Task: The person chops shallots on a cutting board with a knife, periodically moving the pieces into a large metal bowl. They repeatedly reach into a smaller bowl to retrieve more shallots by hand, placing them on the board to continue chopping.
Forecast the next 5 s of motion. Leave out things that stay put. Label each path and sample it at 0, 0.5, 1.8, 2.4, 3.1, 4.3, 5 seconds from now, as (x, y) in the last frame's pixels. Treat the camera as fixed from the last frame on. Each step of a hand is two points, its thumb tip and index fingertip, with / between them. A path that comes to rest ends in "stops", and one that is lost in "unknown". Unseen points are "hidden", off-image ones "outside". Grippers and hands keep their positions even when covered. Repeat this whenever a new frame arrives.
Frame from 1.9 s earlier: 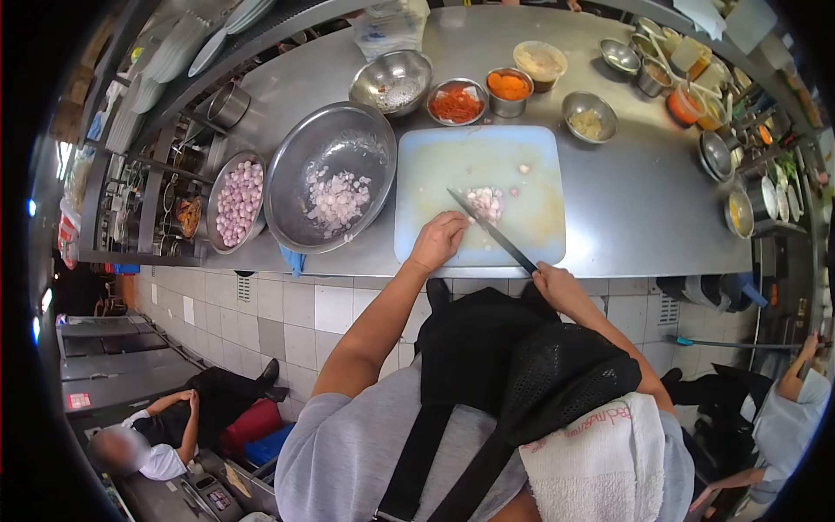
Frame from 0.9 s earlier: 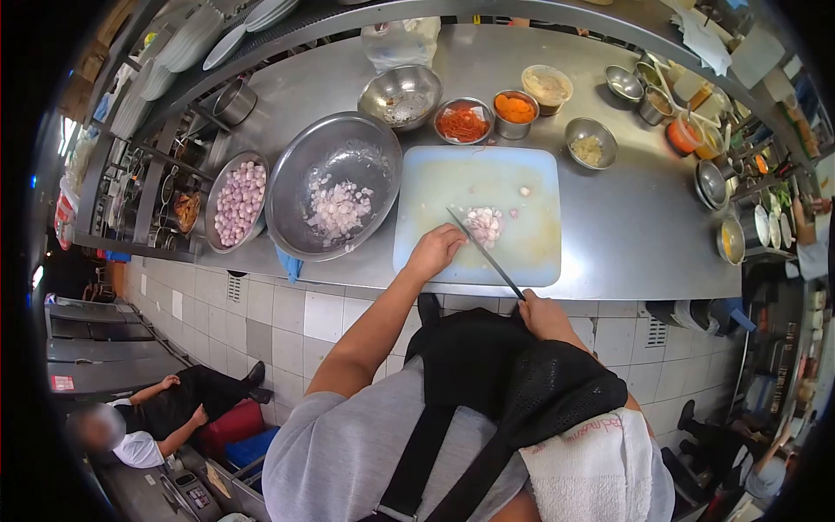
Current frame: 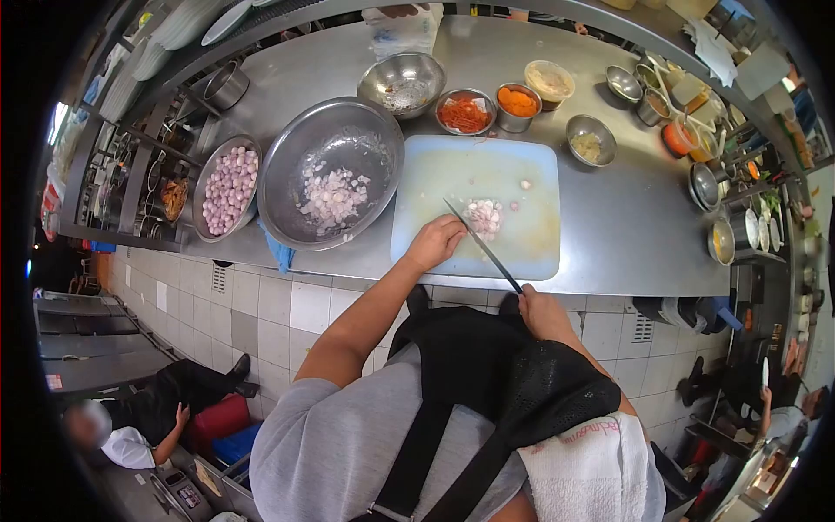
peeled shallot piece: (514, 206) (514, 206) (441, 245) (454, 231) (451, 233) (455, 236) (453, 242)
left hand: (463, 229)/(464, 226) (462, 231)/(464, 227) (446, 244)/(440, 237) (451, 236)/(456, 232) (453, 237)/(457, 233) (463, 240)/(465, 237) (453, 247)/(454, 241)

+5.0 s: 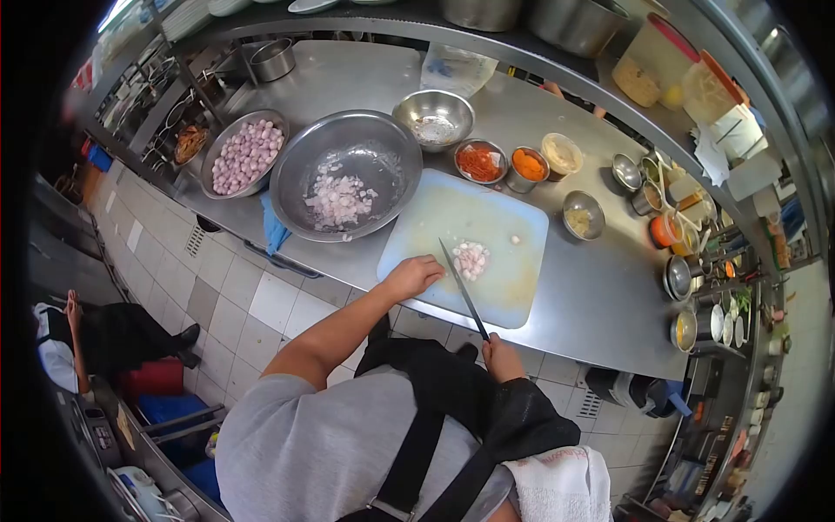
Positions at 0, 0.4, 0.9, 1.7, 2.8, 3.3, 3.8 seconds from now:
peeled shallot piece: (514, 239) (514, 239) (514, 239) (496, 239) (446, 268) (446, 270) (456, 264)
left hand: (439, 275)/(441, 271) (443, 272)/(444, 269) (443, 272)/(444, 270) (499, 246)/(503, 233) (441, 273)/(444, 271) (441, 274)/(445, 272) (452, 268)/(456, 267)

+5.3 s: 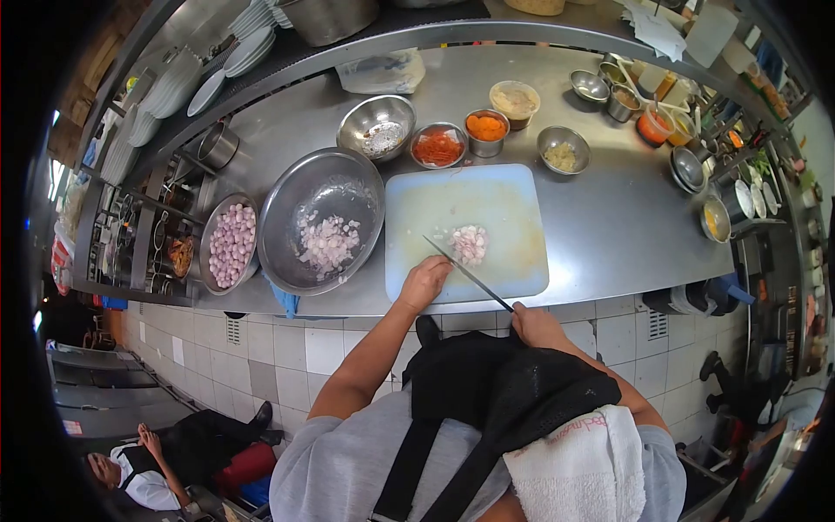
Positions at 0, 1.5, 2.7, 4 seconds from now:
long kitchen knife with yellow handle: (481, 284) (554, 285) (463, 296) (481, 263)
pile of chopped shallots: (468, 244) (465, 240) (483, 241) (327, 244)
left hand: (448, 267)/(451, 264) (497, 264)/(496, 240) (477, 236)/(476, 222) (267, 210)/(256, 198)
right hand: (514, 314)/(520, 311) (586, 321)/(587, 299) (459, 316)/(458, 321) (495, 324)/(496, 329)

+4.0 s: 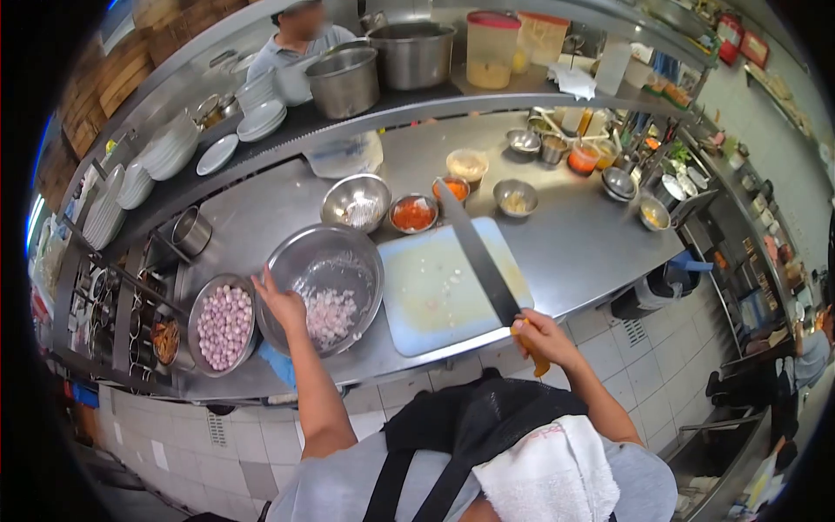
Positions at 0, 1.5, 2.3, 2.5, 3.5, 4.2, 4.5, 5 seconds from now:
long kitchen knife with yellow handle: (491, 277) (421, 288) (442, 301) (454, 303) (465, 312) (478, 307) (483, 302) (480, 299)
handful of peeled shallots: hidden hidden (236, 308) (234, 310) (223, 310) (420, 316) (425, 296) (438, 293)
left hand: (275, 276)/(263, 264) (326, 246)/(309, 228) (251, 315)/(235, 292) (249, 313)/(235, 294) (230, 305)/(226, 294) (429, 318)/(427, 302) (430, 296)/(432, 288) (447, 298)/(441, 274)
right hand: (515, 320)/(515, 327) (471, 322)/(456, 303) (450, 338)/(459, 323) (456, 339)/(467, 324) (467, 345)/(478, 331) (492, 337)/(495, 324) (505, 333)/(503, 320) (503, 332)/(501, 315)

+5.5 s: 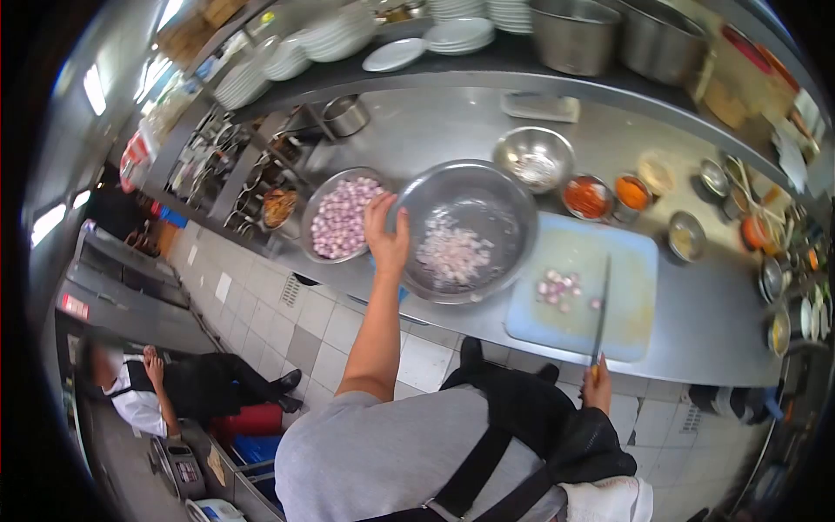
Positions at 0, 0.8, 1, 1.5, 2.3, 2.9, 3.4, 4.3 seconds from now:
long kitchen knife with yellow handle: (600, 326) (596, 324) (596, 323) (602, 323) (603, 315) (600, 311) (627, 327) (646, 338)
handful of peeled shallots: hidden (369, 224) (362, 217) (387, 219) (564, 268) stops
left hand: (402, 208)/(394, 194) (376, 225)/(373, 217) (366, 213)/(364, 210) (390, 210)/(387, 204) (578, 277)/(577, 266) (541, 324)/(545, 304) (594, 296)/(595, 281) (621, 317)/(622, 309)
right hand: (586, 366)/(600, 350) (576, 361)/(595, 345) (575, 361)/(595, 345) (587, 364)/(603, 347) (603, 354)/(611, 333) (595, 355)/(606, 335) (623, 366)/(628, 354) (638, 379)/(642, 368)

